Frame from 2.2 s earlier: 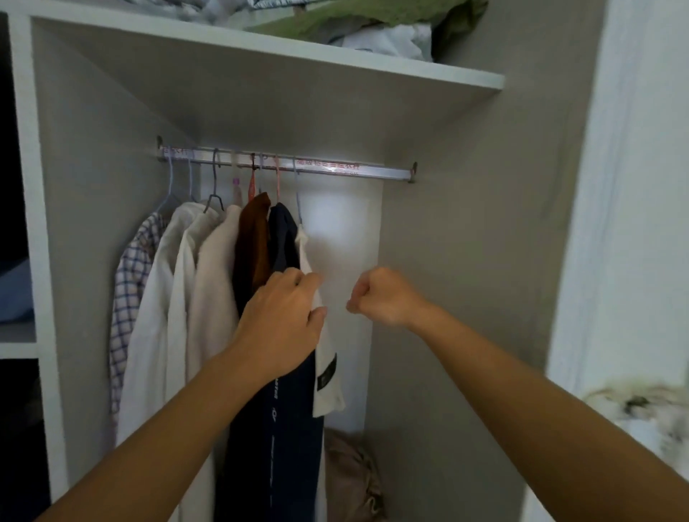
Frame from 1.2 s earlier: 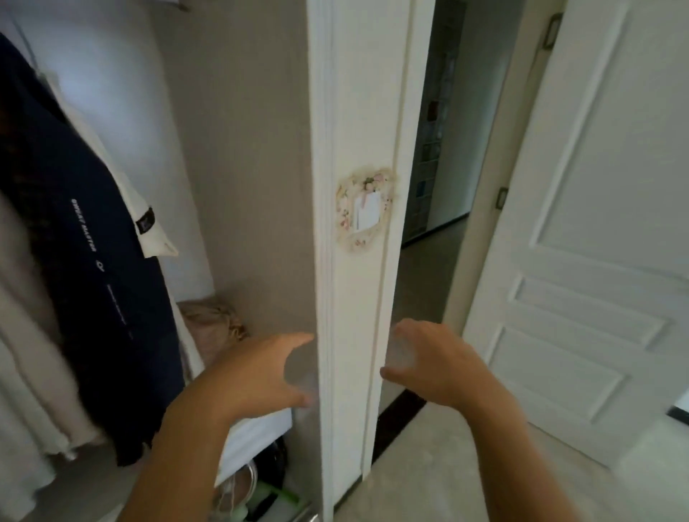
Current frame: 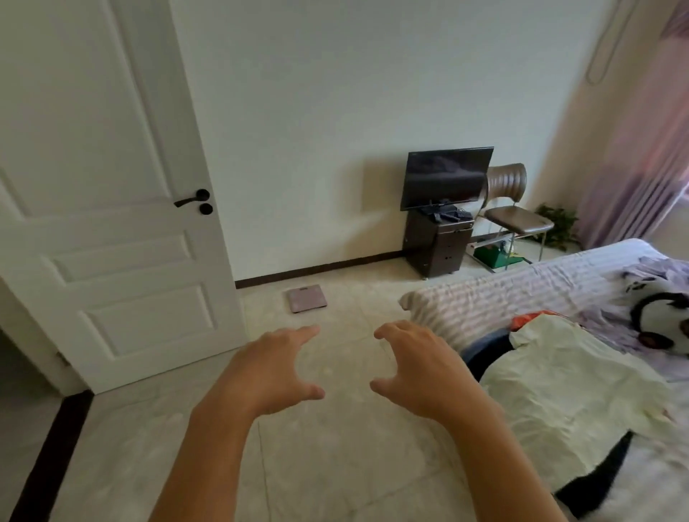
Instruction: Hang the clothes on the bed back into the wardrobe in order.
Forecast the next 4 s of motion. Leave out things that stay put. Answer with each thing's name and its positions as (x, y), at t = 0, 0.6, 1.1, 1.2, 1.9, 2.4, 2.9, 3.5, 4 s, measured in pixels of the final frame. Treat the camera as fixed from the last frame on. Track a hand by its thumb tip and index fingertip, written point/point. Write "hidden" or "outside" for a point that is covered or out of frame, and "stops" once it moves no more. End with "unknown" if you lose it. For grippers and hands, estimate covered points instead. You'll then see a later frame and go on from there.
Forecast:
cream T-shirt on hanger: (576, 396) (576, 396) (576, 396) (576, 396) (576, 396) (576, 396) (576, 396) (568, 382) (557, 393)
left hand: (332, 389)/(324, 316) (479, 326)/(477, 283) (520, 286)/(530, 262) (529, 285)/(540, 261) (619, 279)/(626, 262) (635, 275)/(636, 265) (621, 276)/(623, 276) (583, 308)/(580, 307) (580, 319)/(579, 321)
right hand: (364, 374)/(369, 322) (527, 336)/(536, 312) (559, 293)/(576, 277) (566, 293)/(586, 278) (662, 292)/(678, 280) outside (673, 295)/(681, 291) (646, 339)/(652, 338) (644, 361)/(645, 362)

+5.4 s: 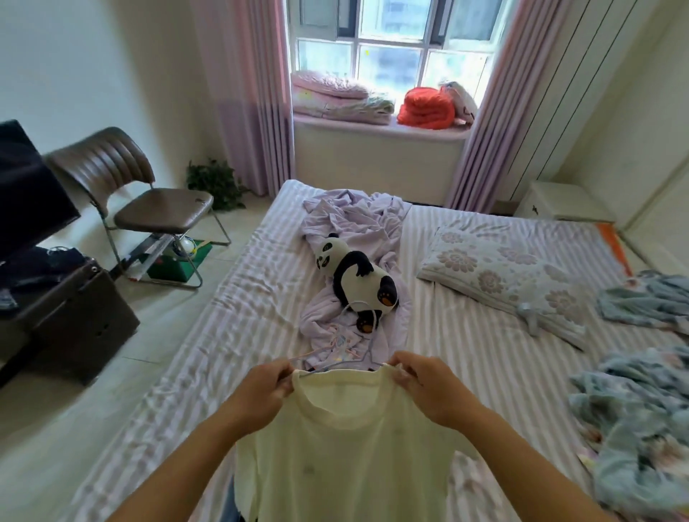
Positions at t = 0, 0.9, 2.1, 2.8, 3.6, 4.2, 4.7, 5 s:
cream T-shirt on hanger: (347, 463) outside hidden hidden hidden hidden hidden hidden
left hand: (290, 380)/(287, 389) outside unknown
right hand: (395, 369)/(391, 376) (466, 420)/(485, 448) unknown

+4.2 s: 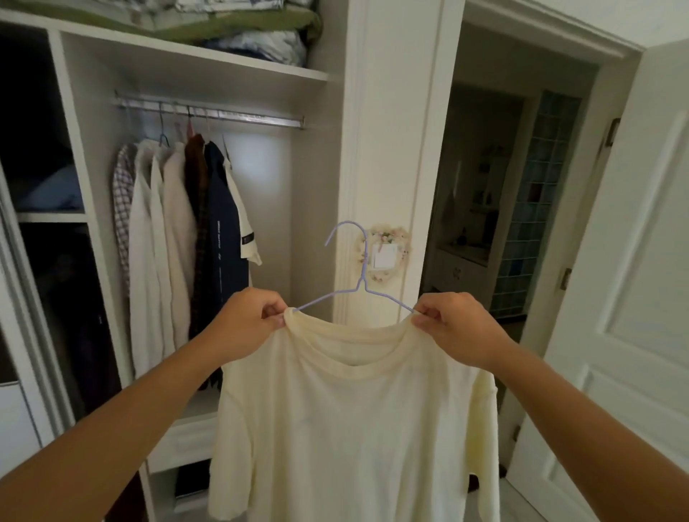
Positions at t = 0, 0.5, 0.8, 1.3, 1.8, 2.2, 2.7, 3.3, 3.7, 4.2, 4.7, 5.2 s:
cream T-shirt on hanger: (355, 441) (300, 366) (300, 328) (296, 279) (280, 249) (265, 235) (254, 213) (252, 211) (251, 216) (246, 225) stops
left hand: (285, 318)/(288, 323) (248, 282)/(250, 285) (252, 265)/(254, 267) (254, 231)/(259, 229) (238, 211)/(240, 203) (228, 203)/(229, 200) (229, 174)/(227, 178) (229, 171)/(228, 177) (232, 171)/(230, 175) (234, 176)/(233, 179) (252, 241)/(255, 234) (318, 306)/(335, 288)
right hand: (414, 315)/(412, 323) (348, 278)/(345, 286) (327, 261)/(331, 268) (313, 223)/(314, 228) (294, 185)/(297, 192) (273, 166)/(280, 171) (251, 145)/(253, 146) (240, 140)/(243, 141) (238, 144)/(243, 155) (251, 187)/(259, 192) (259, 240)/(267, 236) (334, 310)/(345, 296)

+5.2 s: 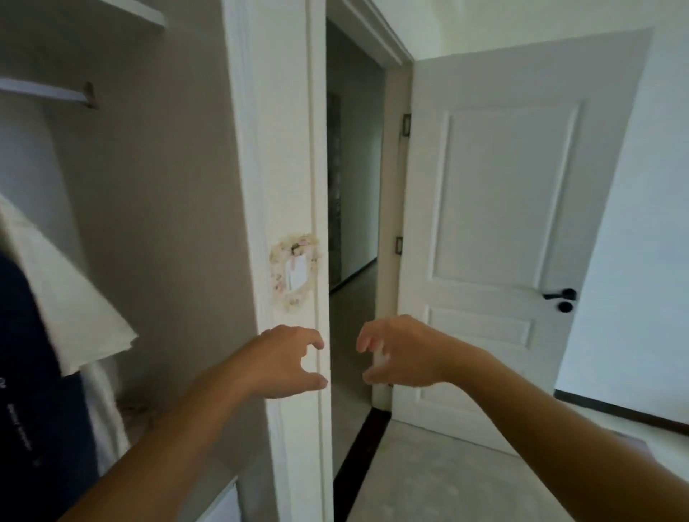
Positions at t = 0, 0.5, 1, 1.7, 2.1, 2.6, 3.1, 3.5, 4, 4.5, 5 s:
left hand: (333, 379)/(328, 342) outside outside outside unknown
right hand: (361, 374)/(355, 347) outside outside unknown

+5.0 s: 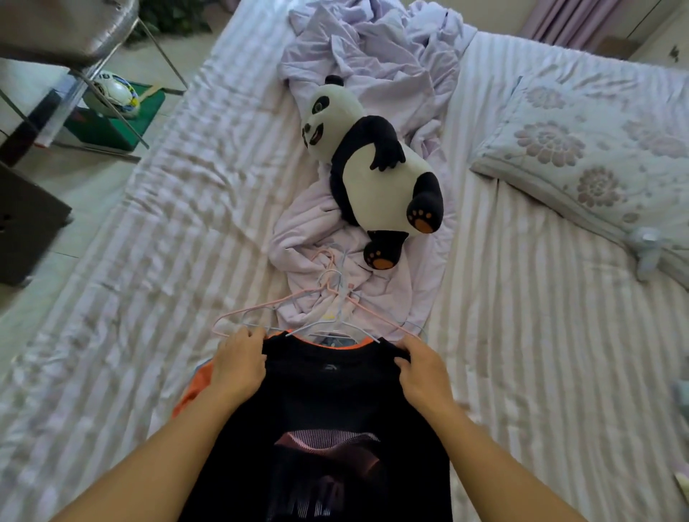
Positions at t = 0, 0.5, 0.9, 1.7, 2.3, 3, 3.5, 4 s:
black long-sleeve printed shirt on hanger: (327, 447) (328, 476) outside hidden hidden hidden hidden hidden
left hand: (262, 354)/(260, 342) (236, 390)/(257, 373) outside unknown
right hand: (400, 360)/(398, 357) (412, 399)/(403, 396) outside unknown

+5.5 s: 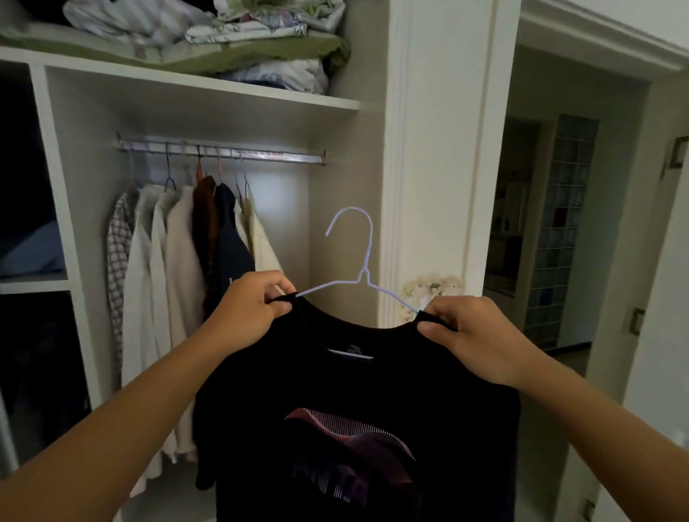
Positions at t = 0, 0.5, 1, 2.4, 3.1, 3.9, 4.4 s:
black long-sleeve printed shirt on hanger: (355, 441) (356, 380) (370, 339) (303, 289) (290, 322) (290, 322) hidden
left hand: (287, 306)/(296, 300) (285, 258)/(296, 252) (274, 253)/(271, 246) (243, 232)/(249, 229) (263, 237)/(259, 236) (362, 411)/(384, 375) outside
right hand: (419, 321)/(421, 332) (372, 262)/(376, 272) (350, 233)/(356, 242) (269, 195)/(270, 196) (286, 251)/(296, 258) (406, 422)/(424, 394) unknown

